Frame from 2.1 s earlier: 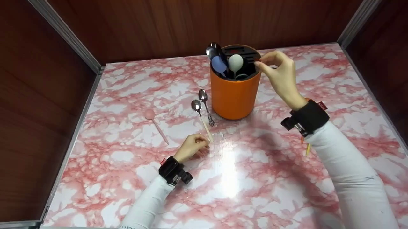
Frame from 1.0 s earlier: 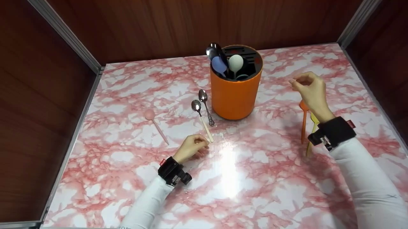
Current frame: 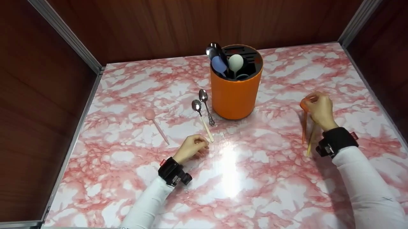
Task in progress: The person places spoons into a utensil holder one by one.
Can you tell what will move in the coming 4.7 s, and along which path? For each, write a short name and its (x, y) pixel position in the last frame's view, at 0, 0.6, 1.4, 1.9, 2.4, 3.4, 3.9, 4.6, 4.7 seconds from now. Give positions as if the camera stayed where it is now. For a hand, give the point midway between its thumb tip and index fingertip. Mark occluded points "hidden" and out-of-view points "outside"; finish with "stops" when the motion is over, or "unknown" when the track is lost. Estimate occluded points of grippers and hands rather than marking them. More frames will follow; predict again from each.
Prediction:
orange plastic spoon: (305, 118) (305, 118) (304, 117) (303, 117) (299, 108) (292, 82) (289, 69) (280, 41) (278, 38)
right hand: (308, 97) (310, 105) (309, 112) (307, 113) (300, 102) (293, 76) (291, 63) (283, 34) (281, 32)

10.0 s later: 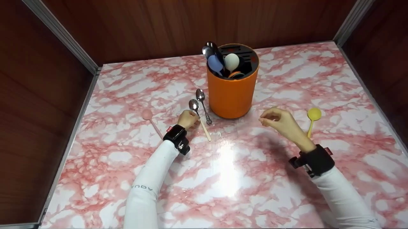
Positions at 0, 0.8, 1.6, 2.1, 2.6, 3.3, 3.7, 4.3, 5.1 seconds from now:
metal spoon with cream handle: (200, 119) (200, 120) (199, 121) (198, 120) (201, 118) (211, 121) (212, 120) (218, 121) (223, 124)
left hand: (201, 116) (200, 114) (200, 113) (201, 114) (204, 110) (213, 112) (214, 111) (219, 114) (226, 117)
right hand: (263, 117) (264, 123) (263, 125) (264, 127) (261, 128) (254, 129) (246, 128) (236, 131) (233, 132)

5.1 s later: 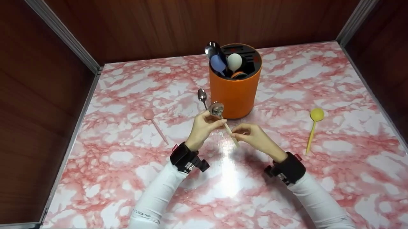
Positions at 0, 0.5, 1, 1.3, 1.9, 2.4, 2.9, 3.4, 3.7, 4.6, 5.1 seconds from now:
metal spoon with cream handle: (226, 125) (228, 127) (229, 124) (232, 120) (243, 102) (251, 82) (255, 56) (257, 35) (252, 35) (251, 41) (247, 65)
left hand: (228, 117) (230, 119) (225, 120) (220, 121) (210, 126) (208, 130) (207, 133) stops
right hand: (235, 133) (234, 133) (236, 131) (238, 127) (247, 111) (255, 92) (260, 69) (260, 47) (255, 46) (253, 54) (253, 56)

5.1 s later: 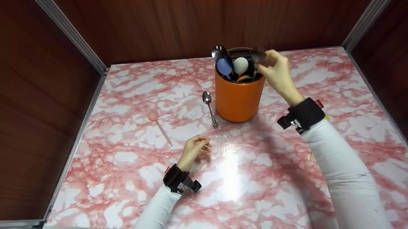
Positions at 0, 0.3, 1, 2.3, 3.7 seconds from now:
right hand: (259, 60) (262, 61) (277, 64) (314, 96) (322, 124)

